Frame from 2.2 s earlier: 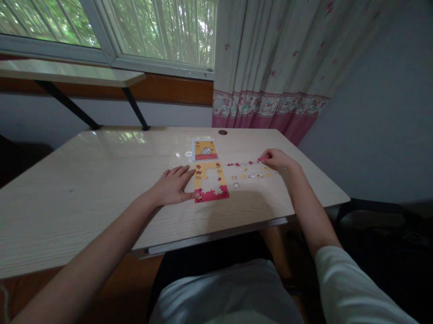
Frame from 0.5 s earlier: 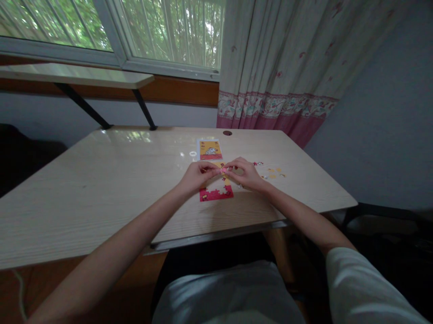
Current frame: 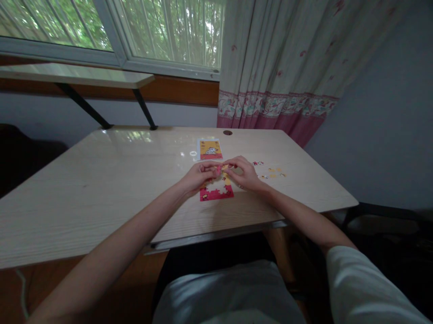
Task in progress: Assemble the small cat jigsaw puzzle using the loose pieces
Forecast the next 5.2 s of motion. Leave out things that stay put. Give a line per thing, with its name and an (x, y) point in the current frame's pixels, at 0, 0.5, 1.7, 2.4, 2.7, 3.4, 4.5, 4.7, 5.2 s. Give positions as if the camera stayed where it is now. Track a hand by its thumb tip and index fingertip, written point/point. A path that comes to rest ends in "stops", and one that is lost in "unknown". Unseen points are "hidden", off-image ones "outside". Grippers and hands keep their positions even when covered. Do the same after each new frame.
red puzzle piece: (219, 170) (220, 168) (222, 178) (221, 191) stops
left hand: (222, 177)/(223, 167) (220, 168)/(216, 169) (220, 180)/(220, 178) (215, 191)/(217, 188) (215, 190)/(214, 188) (220, 191)/(213, 186) (203, 192)/(202, 165) (204, 189)/(202, 165) (204, 186)/(202, 166)
right hand: (224, 171)/(221, 166) (221, 173)/(221, 167) (226, 182)/(225, 176) (226, 187)/(227, 187) (225, 189)/(227, 189) (225, 190)/(226, 189) (226, 191)/(223, 171) (226, 191)/(223, 171) (229, 183)/(225, 166)

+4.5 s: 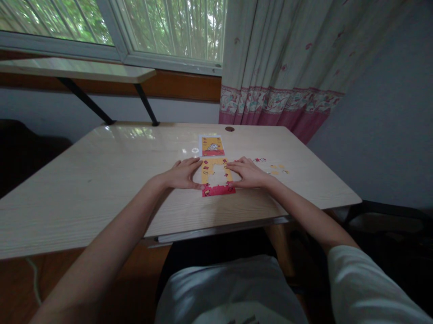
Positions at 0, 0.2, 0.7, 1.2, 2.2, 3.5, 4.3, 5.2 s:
white patterned puzzle piece: hidden hidden hidden (242, 181) (242, 181) (242, 181) (242, 181) (242, 172)
left hand: (205, 188)/(204, 161) (206, 185)/(204, 162) (206, 182)/(204, 162) stops
right hand: (227, 187)/(225, 167) (227, 187)/(225, 168) (231, 180)/(227, 162) (275, 149)/(277, 149) (269, 166)/(272, 167) (272, 164)/(275, 166) (240, 171)/(240, 173) (241, 172)/(244, 171)

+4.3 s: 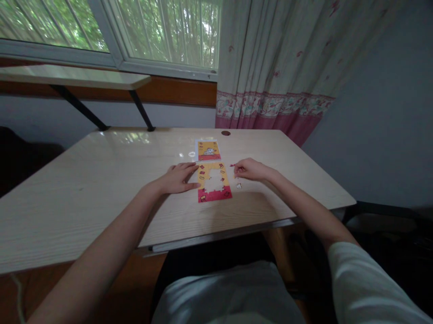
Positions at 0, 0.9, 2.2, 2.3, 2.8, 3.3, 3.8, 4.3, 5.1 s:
white patterned puzzle piece: (239, 185) (239, 176) (238, 177) (238, 177) (238, 177) (238, 177) (238, 177) (238, 177) hidden
red and white puzzle piece: (233, 166) (233, 166) (233, 166) (233, 166) (233, 166) (233, 166) (233, 166) (233, 166) (223, 166)
left hand: (200, 185)/(199, 167) (201, 184)/(199, 167) (201, 185)/(199, 167) (201, 185)/(199, 167) (201, 185)/(199, 167) (201, 185)/(199, 168) (201, 185)/(199, 167) (201, 185)/(199, 167) (210, 173)/(212, 174)
right hand: (237, 175)/(237, 177) (237, 176)/(241, 175) (255, 165)/(252, 163) (255, 165)/(253, 163) (255, 163)/(256, 163) (252, 158)/(254, 157) (254, 163)/(253, 164) (244, 162)/(241, 164) (223, 170)/(226, 169)

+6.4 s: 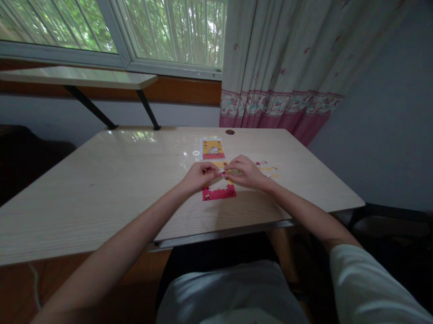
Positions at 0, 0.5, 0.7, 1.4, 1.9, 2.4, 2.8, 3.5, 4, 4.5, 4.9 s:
red and white puzzle piece: (223, 172) (224, 169) (223, 170) (223, 176) (224, 186) (224, 185) (221, 188) stops
left hand: (219, 174)/(219, 175) (220, 173)/(219, 168) (220, 174)/(219, 171) (221, 178)/(218, 177) (205, 180)/(206, 167) stops
right hand: (225, 176)/(224, 172) (226, 173)/(227, 170) (226, 175)/(227, 171) (228, 176)/(228, 178) (225, 186)/(225, 187) (224, 185)/(224, 187) (224, 189)/(218, 192) (225, 189)/(218, 191) (232, 171)/(225, 173) (246, 163)/(244, 162) (247, 163)/(245, 162)

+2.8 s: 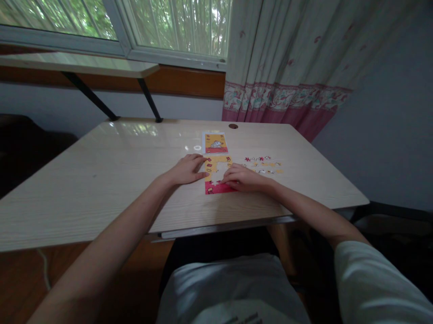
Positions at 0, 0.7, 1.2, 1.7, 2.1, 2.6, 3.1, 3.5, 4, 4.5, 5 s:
dark red knobbed puzzle piece: (248, 159) (248, 159) (248, 159) (248, 159) (248, 159) (248, 158) (231, 166) (225, 169) (223, 164) (225, 165) (217, 180)
left hand: (208, 174)/(206, 161) (208, 174)/(207, 161) (208, 174)/(207, 161) (208, 173)/(207, 161) (208, 173)/(207, 161) (208, 173)/(207, 160) (216, 168)/(218, 170) (222, 171)/(221, 174) (219, 167)/(218, 167) (211, 174)/(210, 158) (210, 187)/(207, 159)
right hand: (227, 183)/(221, 186) (228, 184)/(220, 185) (235, 165)/(228, 167) (249, 158)/(247, 157) (250, 158)/(247, 157) (250, 160)/(248, 159) (231, 164)/(227, 162) (225, 167)/(223, 163) (225, 167)/(225, 163) (225, 169)/(225, 164) (218, 183)/(217, 181)

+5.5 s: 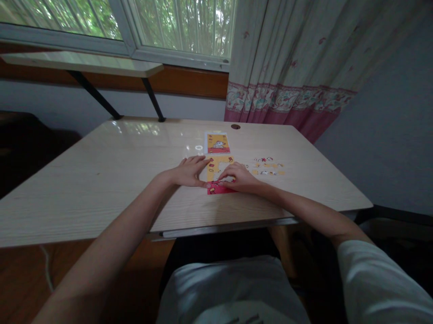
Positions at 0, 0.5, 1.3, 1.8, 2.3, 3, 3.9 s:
red puzzle piece with dark markings: (264, 160) (264, 160) (264, 160) (264, 159) (263, 159) (253, 151) (222, 169)
dark red knobbed puzzle piece: (219, 182) (219, 181) (219, 181) (243, 157) stops
left hand: (211, 187)/(210, 160) (211, 187)/(210, 160) (211, 187)/(210, 160) (211, 183)/(209, 160) (210, 183)/(208, 160) (211, 168)/(211, 160) (219, 170)/(218, 173)
right hand: (220, 184)/(220, 181) (220, 184)/(219, 182) (219, 184)/(219, 182) (242, 158)/(244, 158) (266, 158)/(263, 158) (253, 153)/(251, 147) (224, 174)/(223, 169)

